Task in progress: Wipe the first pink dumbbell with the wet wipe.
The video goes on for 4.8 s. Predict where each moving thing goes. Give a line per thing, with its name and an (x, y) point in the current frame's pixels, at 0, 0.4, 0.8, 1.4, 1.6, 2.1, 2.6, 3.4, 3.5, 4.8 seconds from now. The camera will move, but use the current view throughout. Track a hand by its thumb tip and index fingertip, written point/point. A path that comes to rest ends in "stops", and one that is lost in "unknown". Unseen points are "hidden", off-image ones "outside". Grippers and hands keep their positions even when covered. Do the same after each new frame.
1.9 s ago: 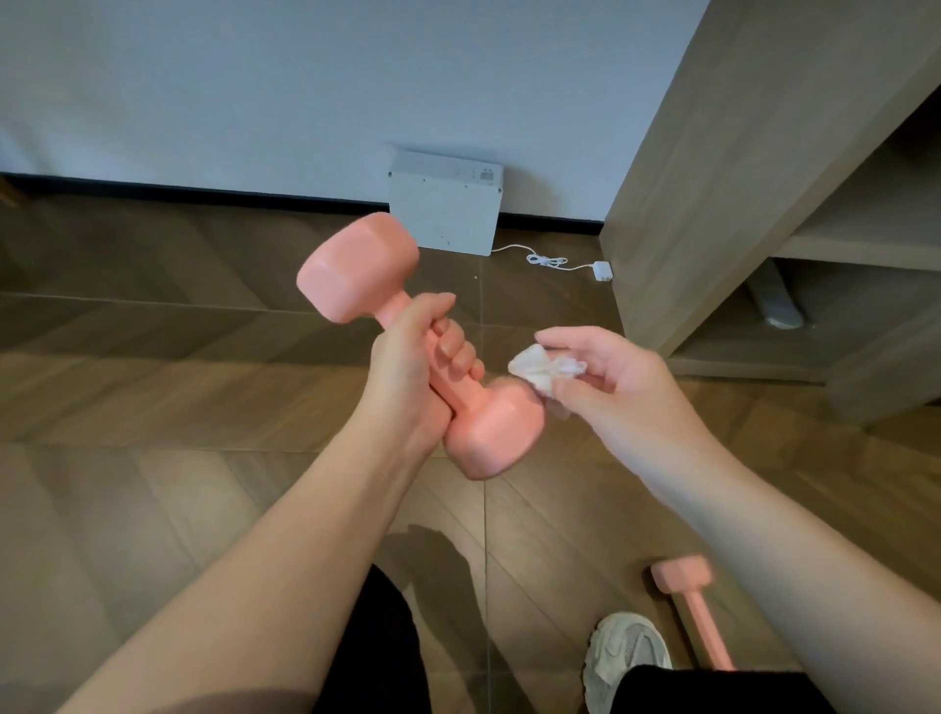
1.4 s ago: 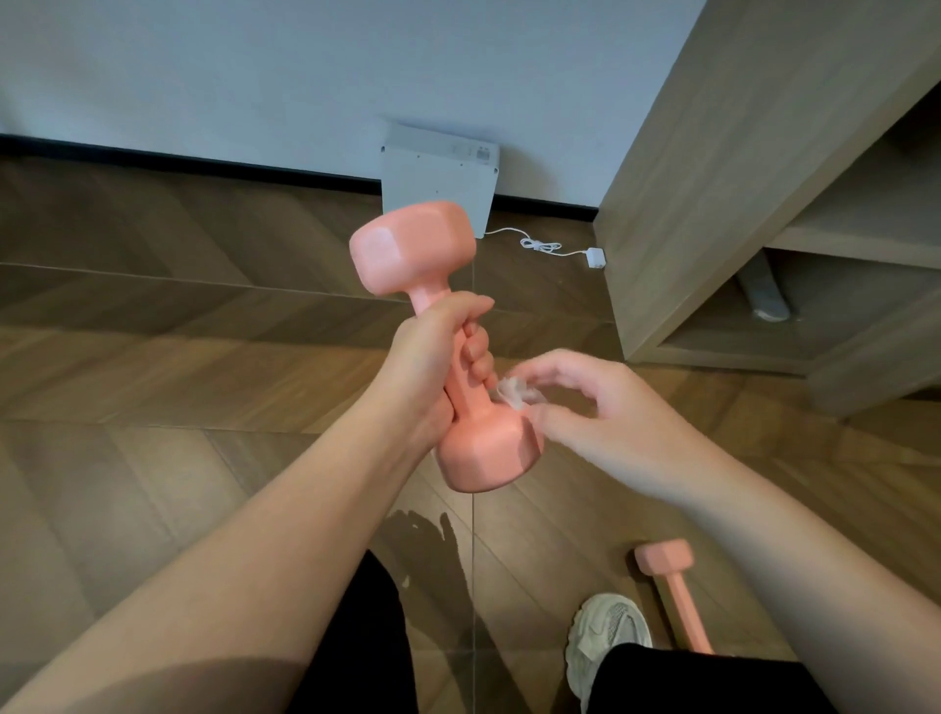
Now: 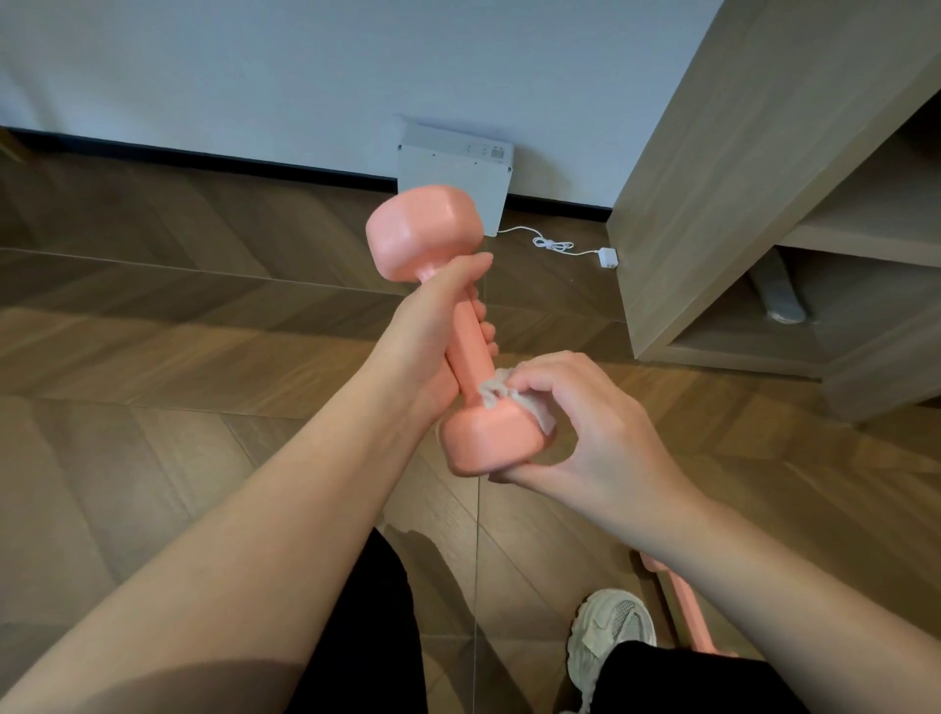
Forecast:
pink dumbbell: (462, 336) (456, 335) (443, 341) (440, 340) (445, 341) (435, 334) (436, 334) (442, 337) (438, 337) (447, 345)
white wet wipe: (518, 395) (512, 379) (496, 394) (490, 394) (486, 397) (477, 385) (479, 381) (488, 387) (488, 384) (497, 401)
left hand: (494, 261)/(480, 291) (482, 250)/(461, 285) (474, 271)/(455, 292) (475, 275)/(450, 294) (486, 282)/(472, 304) (467, 277)/(448, 296) (466, 268)/(442, 291) (472, 276)/(444, 290) (468, 276)/(442, 289) (488, 277)/(471, 297)
right hand: (483, 475)/(504, 389) (486, 479)/(503, 393) (492, 476)/(491, 404) (476, 474)/(482, 402) (476, 464)/(478, 389) (449, 465)/(467, 395) (438, 485)/(472, 395) (437, 498)/(481, 403) (454, 497)/(475, 400) (470, 470)/(498, 406)

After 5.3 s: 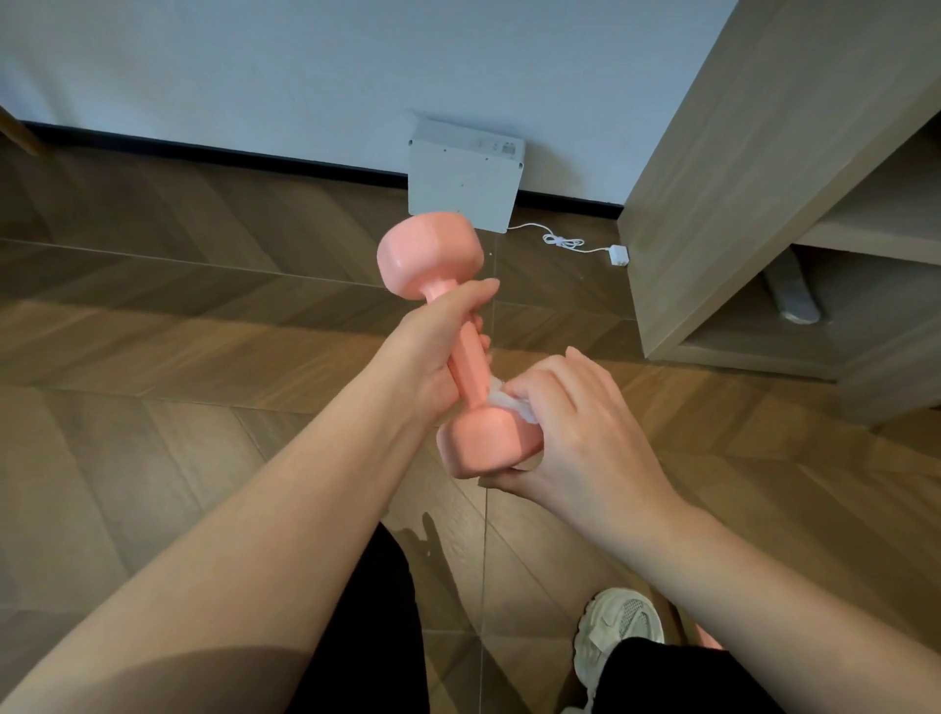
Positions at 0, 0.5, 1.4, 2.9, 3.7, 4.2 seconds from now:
white wet wipe: (510, 400) (508, 391) (503, 391) (505, 418) (510, 390) (492, 383)
left hand: (500, 286)/(486, 305) (501, 286)/(489, 308) (487, 275)/(477, 301) (507, 308)/(481, 323) (483, 281)/(465, 302) (478, 280)/(462, 306)
right hand: (476, 484)/(505, 404) (477, 478)/(504, 396) (499, 452)/(488, 382) (529, 407)/(497, 411) (532, 464)/(485, 393) (487, 475)/(485, 388)

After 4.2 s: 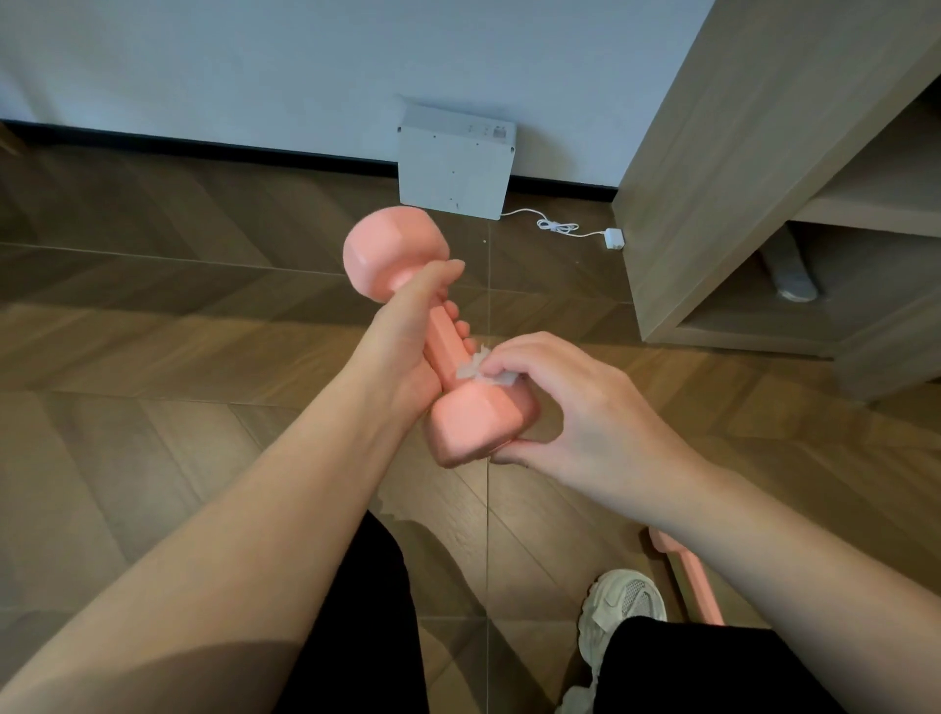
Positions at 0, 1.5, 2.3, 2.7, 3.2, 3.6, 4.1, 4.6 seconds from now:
pink dumbbell: (441, 340) (456, 356) (502, 368) (604, 274) (641, 245) (618, 272) (596, 276) (613, 274)
white wet wipe: (487, 369) (544, 410) (486, 413) (556, 303) (568, 263) (629, 225) (613, 247) (631, 264)
left hand: (469, 266)/(455, 292) (496, 290)/(488, 303) (543, 302)/(529, 332) (492, 315)/(510, 359) (547, 308)/(553, 301) (542, 312)/(547, 335) (539, 349)/(480, 275) (501, 282)/(542, 324)
right hand: (485, 462)/(480, 375) (526, 371)/(548, 402) (473, 430)/(465, 428) (532, 315)/(531, 318) (553, 272)/(558, 257) (610, 197)/(619, 181) (619, 180)/(595, 183) (630, 166)/(655, 199)

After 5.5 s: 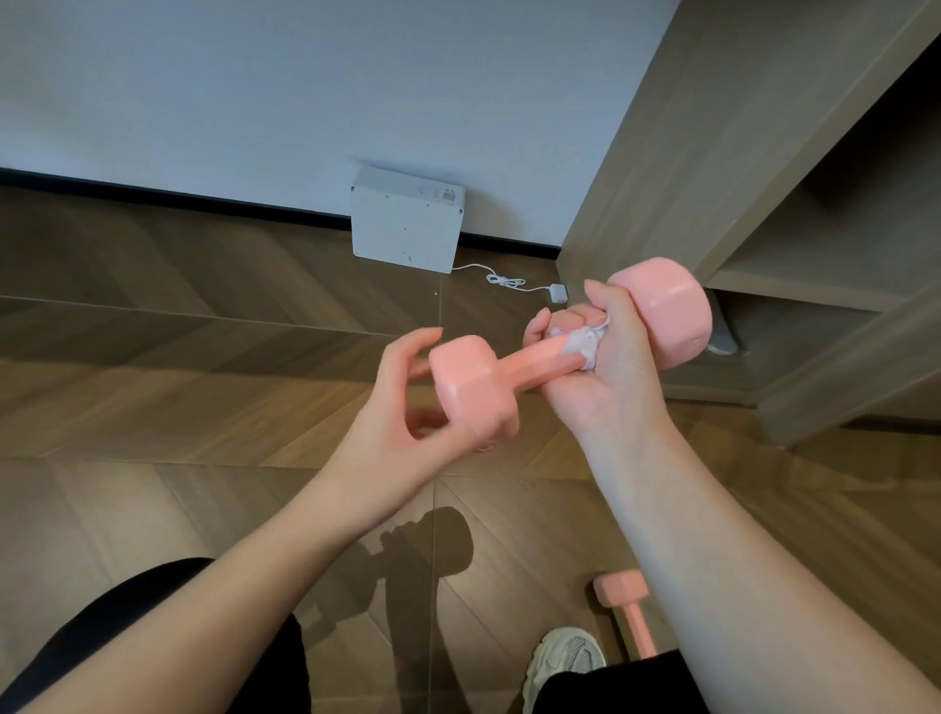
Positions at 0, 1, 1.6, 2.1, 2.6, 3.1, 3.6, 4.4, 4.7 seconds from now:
pink dumbbell: (565, 352) (562, 360) (570, 358) (540, 350) (529, 318) (528, 326) (538, 369) (531, 364) (547, 351)
white wet wipe: (584, 343) (578, 351) (590, 348) (536, 341) (488, 343) (471, 344) (502, 355) (471, 392) (478, 369)
left hand: (491, 419)/(455, 337) (464, 348)/(509, 398) (521, 447)/(491, 337) (467, 369)/(481, 389) (438, 336)/(499, 368) (429, 351)/(473, 380) (487, 437)/(453, 324) (406, 348)/(496, 416) (405, 351)/(485, 396)
right hand: (574, 280)/(600, 317) (565, 283)/(589, 314) (577, 284)/(600, 319) (501, 304)/(507, 294) (450, 347)/(439, 322) (458, 382)/(468, 375) (478, 365)/(505, 392) (448, 414)/(454, 389) (455, 384)/(465, 388)

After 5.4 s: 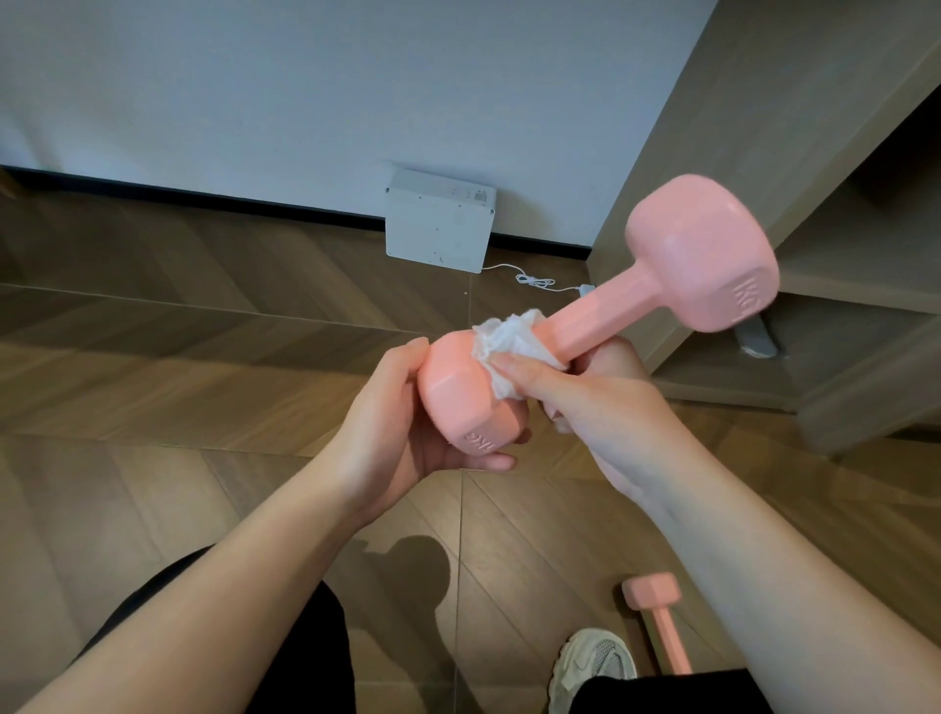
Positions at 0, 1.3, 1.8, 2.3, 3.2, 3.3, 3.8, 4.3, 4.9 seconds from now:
pink dumbbell: (585, 324) (558, 347) (547, 366) (523, 351) (530, 321) (536, 314) (538, 313) (548, 326) (574, 315)
white wet wipe: (513, 347) (494, 364) (516, 349) (470, 381) (472, 332) (488, 320) (574, 277) (576, 288) (557, 316)
left hand: (434, 341)/(508, 359) (450, 332)/(504, 369) (489, 367)/(464, 323) (423, 358)/(493, 414) (423, 320)/(472, 338) (444, 346)/(444, 305) (477, 391)/(430, 283) (462, 352)/(470, 344) (505, 383)/(470, 320)
right hand: (492, 357)/(509, 356) (476, 375)/(492, 369) (484, 363)/(511, 389) (446, 395)/(451, 379) (450, 345)/(463, 345) (467, 329)/(484, 339) (581, 266)/(587, 297) (574, 260)/(566, 268) (503, 300)/(508, 320)

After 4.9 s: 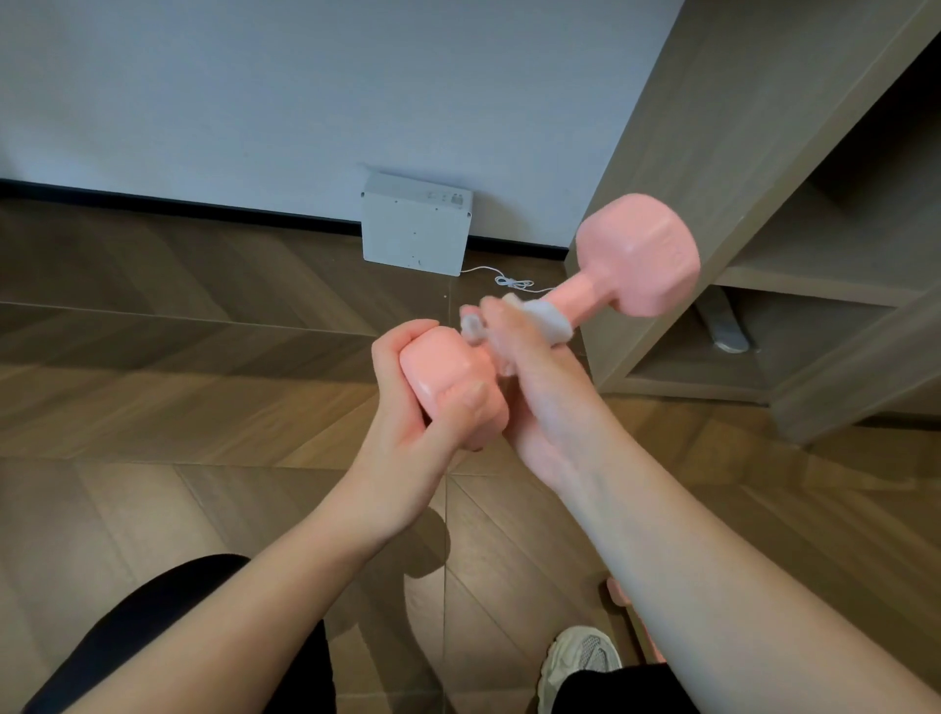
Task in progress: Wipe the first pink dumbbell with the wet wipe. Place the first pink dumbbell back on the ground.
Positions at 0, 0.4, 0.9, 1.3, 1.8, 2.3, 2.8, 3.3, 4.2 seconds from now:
pink dumbbell: (545, 319) (560, 311) (587, 293) (640, 268) (602, 325) (592, 338) stops
white wet wipe: (529, 321) (521, 334) (550, 344) (627, 330) (652, 364) (634, 385) (640, 395) (640, 409) (641, 416)
right hand: (475, 306)/(482, 326) (460, 329)/(460, 341) (527, 339)/(509, 330) (589, 324)/(587, 321) (643, 367)/(641, 359) (617, 375)/(619, 383) (623, 392)/(624, 392) (626, 409)/(625, 411) (627, 417)/(627, 417)

